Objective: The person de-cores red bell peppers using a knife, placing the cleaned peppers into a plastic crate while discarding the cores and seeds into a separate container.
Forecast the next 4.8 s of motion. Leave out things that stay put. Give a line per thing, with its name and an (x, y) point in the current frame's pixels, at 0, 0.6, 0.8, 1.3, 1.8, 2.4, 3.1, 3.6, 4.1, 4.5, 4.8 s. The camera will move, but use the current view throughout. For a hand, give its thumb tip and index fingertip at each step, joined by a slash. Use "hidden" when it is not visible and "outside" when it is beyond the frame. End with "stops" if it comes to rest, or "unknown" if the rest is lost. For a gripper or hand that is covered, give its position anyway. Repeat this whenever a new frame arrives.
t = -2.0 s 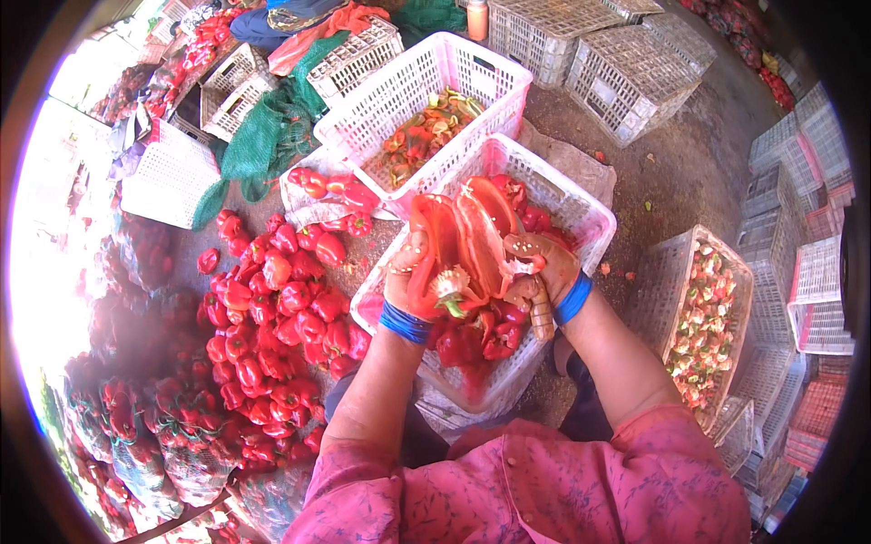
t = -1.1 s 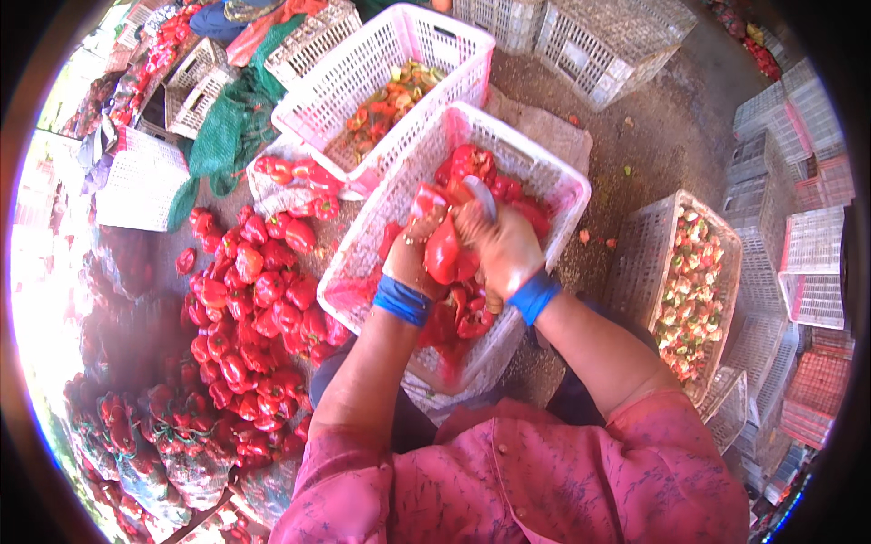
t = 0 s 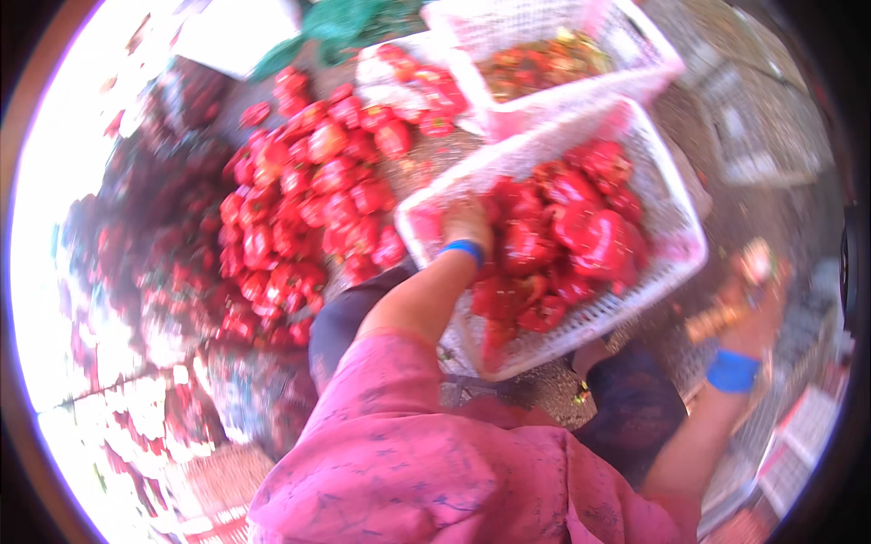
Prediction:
curved knife with wooden handle: (721, 317) hidden hidden hidden (436, 207) (560, 266) (631, 238) (615, 254) (554, 269) (545, 270) (562, 272)
red bell pepper: hidden (295, 276) (295, 276) (304, 282) (320, 187) (525, 137) (575, 225) (565, 242) (535, 256) (535, 254) (548, 247)
left hand: (475, 228)/(465, 195) (324, 187)/(311, 197) (302, 264)/(278, 273) (293, 281)/(279, 285) (344, 227)/(282, 163) (527, 183)/(493, 105) (583, 213)/(577, 185) (569, 205)/(590, 192) (555, 206)/(570, 212) (549, 201)/(562, 210) (565, 202)/(582, 215)
right hand: (778, 273)/(758, 259) (774, 337)/(770, 348) (792, 304)/(790, 312) (711, 238)/(710, 240) (400, 199)/(400, 210) (537, 274)/(536, 258) (604, 232)/(591, 212) (601, 210)/(580, 200) (547, 279)/(548, 224) (542, 281)/(551, 229) (553, 280)/(565, 245)

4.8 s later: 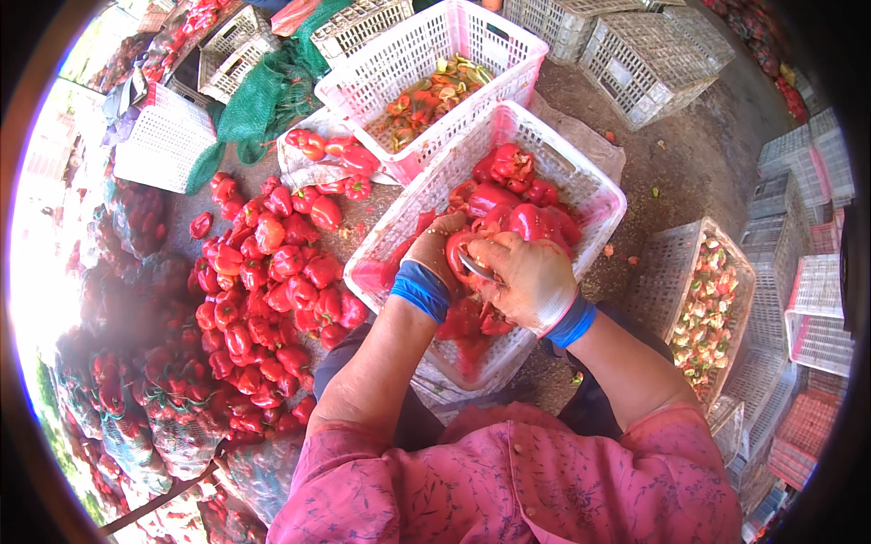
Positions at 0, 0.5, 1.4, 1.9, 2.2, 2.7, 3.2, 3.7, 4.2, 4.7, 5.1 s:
curved knife with wooden handle: (482, 271) (536, 246) hidden hidden hidden (547, 276) (341, 261) (419, 266) (520, 277) (540, 285) (508, 241)
red bell pepper: (467, 256) (487, 252) (515, 248) hidden hidden hidden hidden hidden hidden hidden hidden
red bell pepper: hidden hidden hidden (289, 355) (289, 355) (306, 352) (264, 283) (337, 220) (469, 205) (480, 231) (449, 208)
left hand: (467, 214)/(486, 219) (474, 209)/(481, 216) (538, 266)/(514, 264) (299, 243)/(300, 240) (302, 349)/(300, 362) (307, 347)/(309, 360) (292, 300)/(260, 271) (374, 254)/(306, 201) (463, 229)/(452, 201) (450, 219)/(475, 205) (418, 192)/(446, 192)
right hand: (477, 280)/(476, 248) (517, 223)/(506, 247) (670, 228)/(672, 206) (718, 218)/(719, 219) (603, 185)/(607, 191) (521, 216)/(529, 226) (323, 267)/(329, 267) (398, 287)/(419, 306) (465, 235)/(467, 199) (510, 236)/(485, 229) (479, 238)/(501, 190)

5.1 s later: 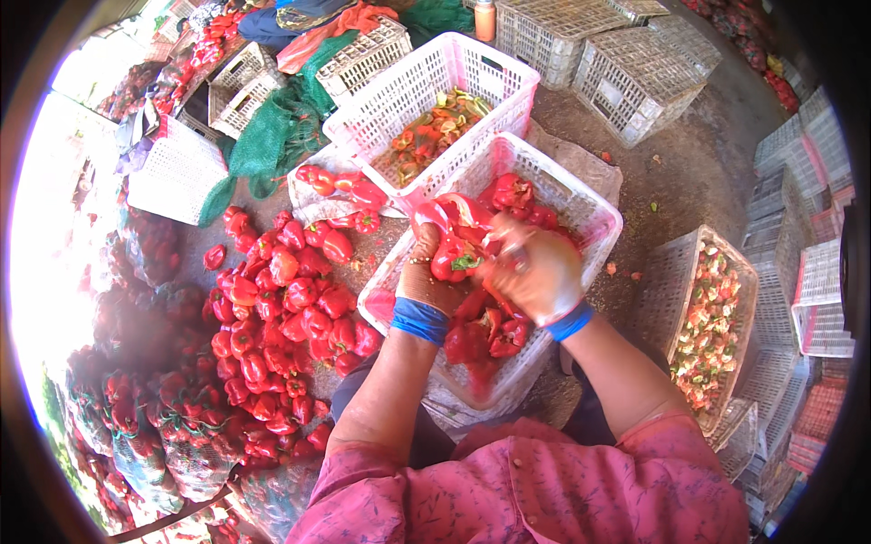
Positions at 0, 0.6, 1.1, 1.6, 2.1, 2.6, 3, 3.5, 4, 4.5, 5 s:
curved knife with wooden handle: (510, 265) (522, 251) (536, 237) (591, 240) (694, 253) (739, 299) (679, 294) (552, 282) (497, 273) (442, 272) (511, 234)
red bell pepper: (456, 238) (483, 241) (486, 235) (504, 239) (574, 229) stops
red bell pepper: (345, 334) (345, 334) (345, 334) (345, 334) (345, 334) (345, 334) (345, 334) (322, 316) (312, 302) (397, 273) (436, 246)
pepper core with stem: hidden hidden hidden (573, 187) (700, 200) hidden hidden hidden hidden hidden hidden
left hand: (427, 224)/(453, 223) (471, 236)/(492, 240) (468, 229)/(498, 231) (489, 237)/(501, 235) (577, 231)/(553, 227) (586, 229)/(572, 232) (430, 201)/(425, 201) (329, 312)/(311, 324) (322, 302)/(304, 299) (439, 310)/(386, 250) (451, 264)/(405, 209)
right hand: (483, 264)/(502, 219) (494, 269)/(503, 274) (505, 244)/(511, 252) (595, 186)/(582, 196) (720, 215)/(706, 219) (766, 269)/(758, 268) (744, 276)/(743, 278) (537, 231)/(533, 239) (485, 233)/(479, 251) (429, 291)/(430, 298) (490, 249)/(476, 231)

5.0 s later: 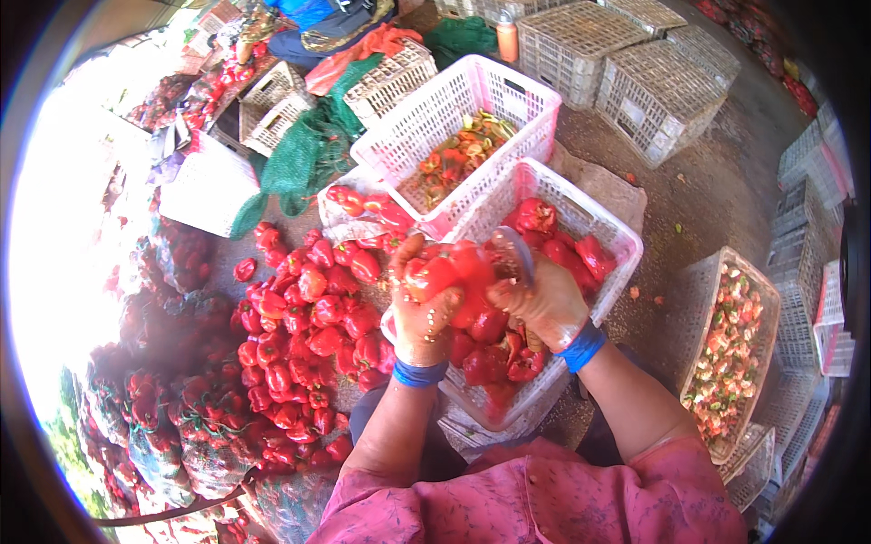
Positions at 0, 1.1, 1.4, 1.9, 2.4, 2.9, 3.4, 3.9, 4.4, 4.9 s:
curved knife with wooden handle: (521, 265) (515, 270) (528, 263) (568, 268) (551, 308) (526, 277) (567, 280) (594, 307) (622, 337) (611, 311)
red bell pepper: (449, 276) (483, 270) (491, 276) (510, 288) (537, 236) (502, 279) (538, 239) hidden hidden hidden
pepper core with stem: hidden hidden hidden hidden hidden hidden (488, 279) (505, 273) (605, 261) (589, 300)
left hand: (461, 295)/(421, 240) (460, 267)/(491, 252) (473, 281)/(498, 272) (478, 299)/(496, 289) (492, 283)/(494, 257) (492, 261)/(505, 260) (518, 286)/(519, 283) (486, 271)/(502, 261) (519, 285)/(524, 276) (566, 302)/(568, 302)
right hand: (498, 281)/(489, 261) (488, 297)/(496, 248) (498, 294)/(501, 262) (540, 282)/(533, 284) (573, 232)/(547, 241) (509, 304)/(518, 251) (533, 257)/(542, 254) (498, 285)/(511, 272) (614, 270)/(604, 271) (589, 313)/(589, 287)

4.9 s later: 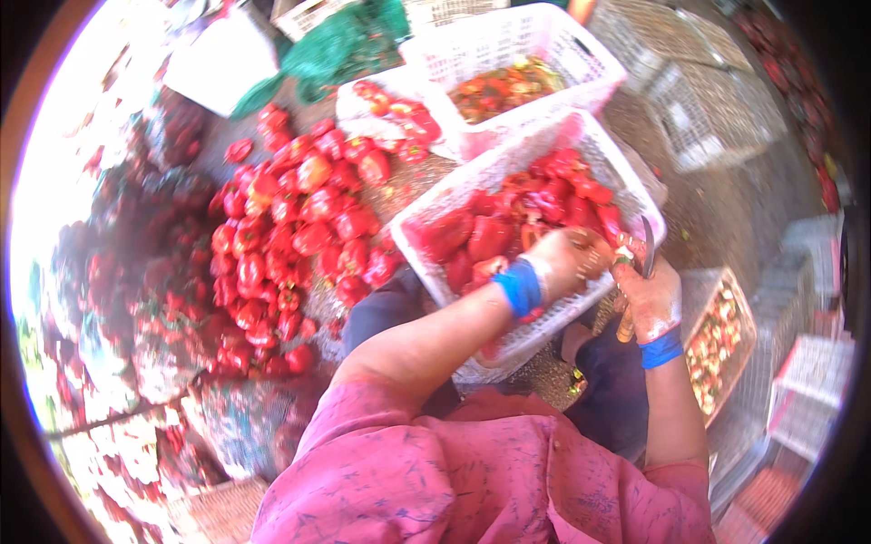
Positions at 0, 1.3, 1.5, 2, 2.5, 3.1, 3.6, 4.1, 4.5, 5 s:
curved knife with wooden handle: (642, 272) (587, 225) (533, 227) (495, 177) (558, 209) (576, 202) (585, 212) (603, 224) (615, 208) (593, 220)
red bell pepper: hidden (351, 258) (351, 244) (454, 171) (482, 164) (537, 211) (546, 213) (573, 200) (592, 210) (574, 227)
left hand: (609, 248)/(604, 251) (361, 256)/(349, 259) (345, 241)/(347, 240) (466, 195)/(431, 164) (470, 167)/(470, 153) (539, 206)/(537, 184) (535, 200)/(546, 184) (534, 162)/(556, 172) (579, 241)/(582, 213) (570, 270)/(570, 238)
right hand: (624, 266)/(626, 243) (586, 182)/(566, 185) (532, 202)/(518, 217) (488, 198)/(481, 221) (548, 219)/(542, 221) (553, 215)/(540, 216) (575, 215)/(552, 230) (611, 189)/(572, 191) (599, 204)/(584, 219) (584, 220)/(567, 241)

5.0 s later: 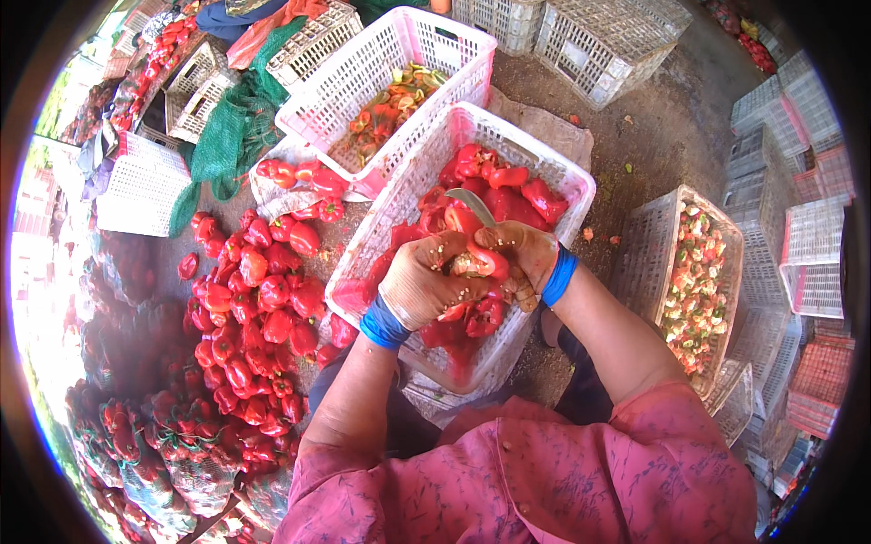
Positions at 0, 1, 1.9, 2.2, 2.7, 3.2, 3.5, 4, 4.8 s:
curved knife with wooden handle: (490, 228) (494, 226) (498, 195) (461, 209) (474, 264) (481, 298) (477, 298) (482, 266) (493, 198)
red bell pepper: (474, 245) (456, 242) (477, 284) (476, 304) (446, 310) (415, 316) stops
pepper core with stem: hidden hidden (441, 235) (435, 234) (424, 232) (362, 222) (356, 229) (379, 248) (398, 264)
left hand: (485, 290)/(475, 257) (482, 251)/(474, 231) (462, 237)/(455, 239) (427, 221)/(436, 241) (403, 225)/(434, 227) (341, 207)/(371, 213) (336, 213)/(364, 221) (365, 220)/(380, 228) (398, 231)/(401, 224)
right hand: (478, 236)/(472, 260) (481, 231)/(460, 231) (473, 209)/(476, 214) (443, 223)/(444, 230) (430, 277)/(427, 261) (503, 289)/(495, 285) (500, 289)/(496, 284) (501, 251)/(493, 244) (501, 220)/(504, 215)

